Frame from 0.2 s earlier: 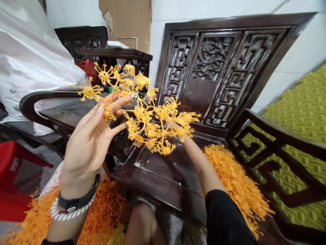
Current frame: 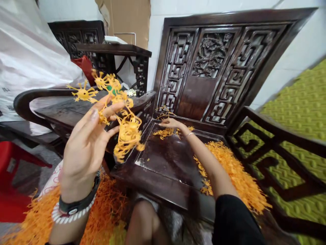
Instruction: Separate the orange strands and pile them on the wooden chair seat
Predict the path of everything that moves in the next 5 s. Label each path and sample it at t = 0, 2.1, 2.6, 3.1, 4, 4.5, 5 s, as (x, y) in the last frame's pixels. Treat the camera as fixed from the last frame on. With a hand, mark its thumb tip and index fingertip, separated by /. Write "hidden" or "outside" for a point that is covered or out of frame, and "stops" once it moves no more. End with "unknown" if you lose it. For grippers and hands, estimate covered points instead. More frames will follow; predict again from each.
orange plastic flower sprig bunch: (117, 112) hidden (130, 226) outside outside outside outside
bare orange plastic stem: (164, 113) (60, 220) hidden hidden hidden hidden hidden
right hand: (159, 125)/(162, 126) (68, 219)/(76, 212) (134, 227)/(132, 222) outside outside outside outside

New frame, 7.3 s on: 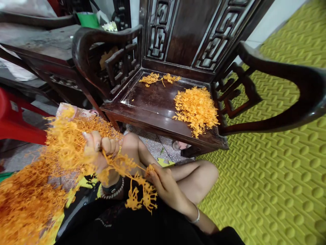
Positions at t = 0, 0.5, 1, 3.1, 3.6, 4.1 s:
orange plastic flower sprig bunch: (99, 157) (112, 188) (116, 146) (134, 178) (109, 188) hidden
left hand: (84, 129)/(98, 150) (79, 135)/(85, 164) (106, 116)/(109, 129) (135, 171)/(133, 186) unknown

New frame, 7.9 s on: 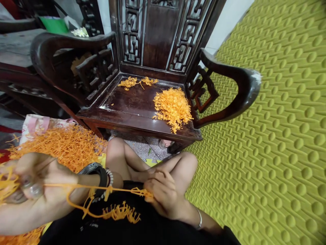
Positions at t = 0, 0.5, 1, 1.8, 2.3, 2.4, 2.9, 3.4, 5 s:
orange plastic flower sprig bunch: (66, 192) (68, 194) (58, 119) (106, 113) (112, 119) (86, 118) (52, 136) hidden (90, 122)
right hand: (147, 199)/(145, 191) (155, 202)/(167, 208) (179, 100)/(180, 98) (174, 97)/(178, 94) (125, 150)/(121, 154) (126, 157)/(128, 167) (134, 178)/(128, 188) (142, 156)/(134, 153) (183, 99)/(183, 103)

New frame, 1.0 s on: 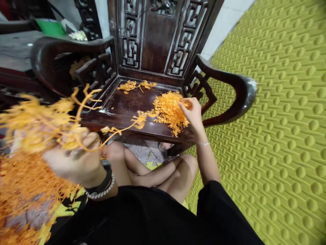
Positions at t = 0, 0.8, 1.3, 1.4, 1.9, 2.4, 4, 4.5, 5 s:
orange plastic flower sprig bunch: (61, 126) (109, 119) (115, 124) (90, 124) (55, 145) hidden (95, 129) (113, 123) (126, 133)
left hand: (47, 128)/(61, 128) (101, 112)/(95, 113) (106, 115)/(102, 124) (88, 119)/(86, 131) (35, 138)/(47, 146) unknown
right hand: (179, 104)/(180, 102) (173, 100)/(178, 98) (129, 156)/(124, 159) (130, 163)/(131, 172) (139, 184)/(133, 195) (145, 161)/(136, 158) (183, 103)/(182, 106) (173, 102)/(171, 96) (141, 118)/(140, 129)

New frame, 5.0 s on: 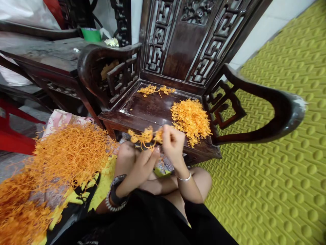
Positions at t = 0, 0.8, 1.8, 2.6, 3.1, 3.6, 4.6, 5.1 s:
orange plastic flower sprig bunch: (147, 138) (144, 155) (158, 146) (151, 155) (160, 144) (137, 166) (161, 155) (169, 156)
left hand: (159, 150)/(154, 163) (141, 164)/(134, 180) (160, 161)/(154, 174) (154, 170)/(146, 184) (151, 161)/(142, 180) (135, 173)/(125, 196) (159, 160)/(150, 176) (164, 164)/(158, 182)
right hand: (165, 126)/(161, 137) (217, 92)/(210, 106) (190, 109)/(193, 110) (151, 129)/(154, 144) (164, 99)/(170, 119) (209, 88)/(212, 100) (158, 125)/(158, 133) (190, 87)/(190, 99)

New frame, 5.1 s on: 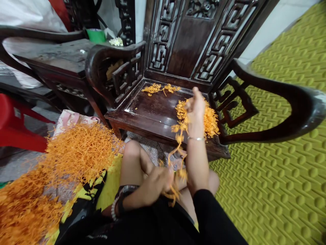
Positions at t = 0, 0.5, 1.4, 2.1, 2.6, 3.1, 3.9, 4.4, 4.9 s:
orange plastic flower sprig bunch: (176, 157) (172, 177) (154, 199) (146, 212) (144, 220) hidden hidden hidden hidden
left hand: (171, 164)/(165, 182) (164, 171)/(153, 190) (153, 185)/(139, 202) (140, 207)/(126, 219) (126, 223)/(114, 240) (71, 169)/(59, 189) (79, 130)/(76, 135) (83, 133)/(79, 131) (80, 125)/(78, 119)
right hand: (198, 85)/(197, 98) (197, 106)/(203, 112) (167, 178)/(176, 182) (172, 203)/(181, 204) (190, 213)/(198, 214) (237, 158)/(240, 166) (199, 113)/(201, 112) (198, 114)/(199, 114) (206, 130)/(201, 130)

